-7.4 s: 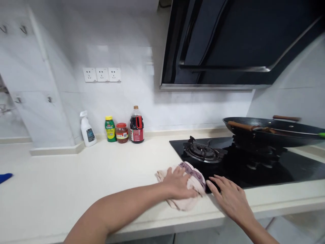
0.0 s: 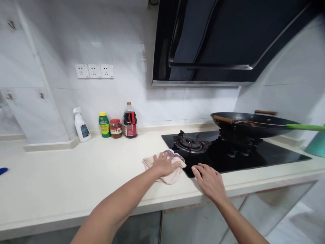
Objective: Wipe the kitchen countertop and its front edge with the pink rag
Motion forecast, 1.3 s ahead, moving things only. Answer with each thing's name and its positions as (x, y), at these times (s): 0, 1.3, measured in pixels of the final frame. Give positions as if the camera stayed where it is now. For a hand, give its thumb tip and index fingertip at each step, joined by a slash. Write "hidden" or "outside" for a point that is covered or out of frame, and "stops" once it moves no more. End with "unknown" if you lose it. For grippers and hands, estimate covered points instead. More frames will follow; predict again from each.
pink rag with purple stripe: (168, 167) (140, 206)
left hand: (180, 162)/(172, 156) (57, 194)/(62, 190)
right hand: (195, 169)/(193, 168) (135, 226)/(130, 185)

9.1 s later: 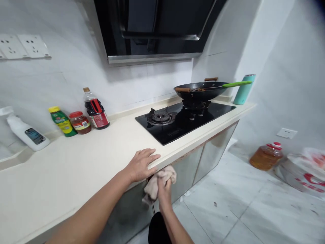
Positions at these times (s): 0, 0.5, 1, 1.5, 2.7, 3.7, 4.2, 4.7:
pink rag with purple stripe: hidden (131, 200) (124, 209) (97, 229) (142, 210) outside (134, 222) (124, 209)
left hand: (156, 169)/(159, 157) (127, 189)/(130, 171) outside outside outside outside outside outside

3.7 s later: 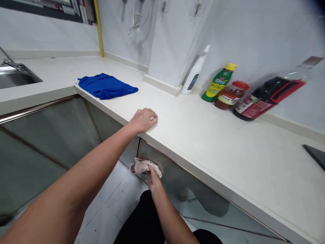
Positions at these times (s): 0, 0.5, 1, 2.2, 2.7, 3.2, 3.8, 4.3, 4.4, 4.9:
pink rag with purple stripe: (146, 167) (204, 208) (217, 199) (186, 181) outside outside (222, 175) outside outside (238, 187)
left hand: (157, 119)/(157, 121) (157, 116)/(156, 116) (157, 115)/(153, 114) (157, 115)/(154, 114) (157, 116)/(154, 115) (156, 115)/(151, 112) (151, 113)/(148, 111) (151, 113)/(148, 112) (152, 113)/(149, 112) (157, 116)/(153, 114)
right hand: (149, 165)/(148, 167) (220, 211)/(213, 208) (204, 196)/(208, 193) (184, 185)/(178, 177) outside outside (204, 172)/(204, 152) outside outside (222, 195)/(223, 172)

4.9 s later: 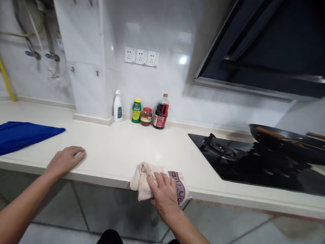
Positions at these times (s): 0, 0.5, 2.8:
pink rag with purple stripe: (158, 184) (126, 209) (71, 175)
left hand: (84, 154)/(84, 153) (81, 154)/(84, 154) (82, 170)/(84, 160)
right hand: (154, 198)/(146, 178) (132, 208)/(132, 200) unknown

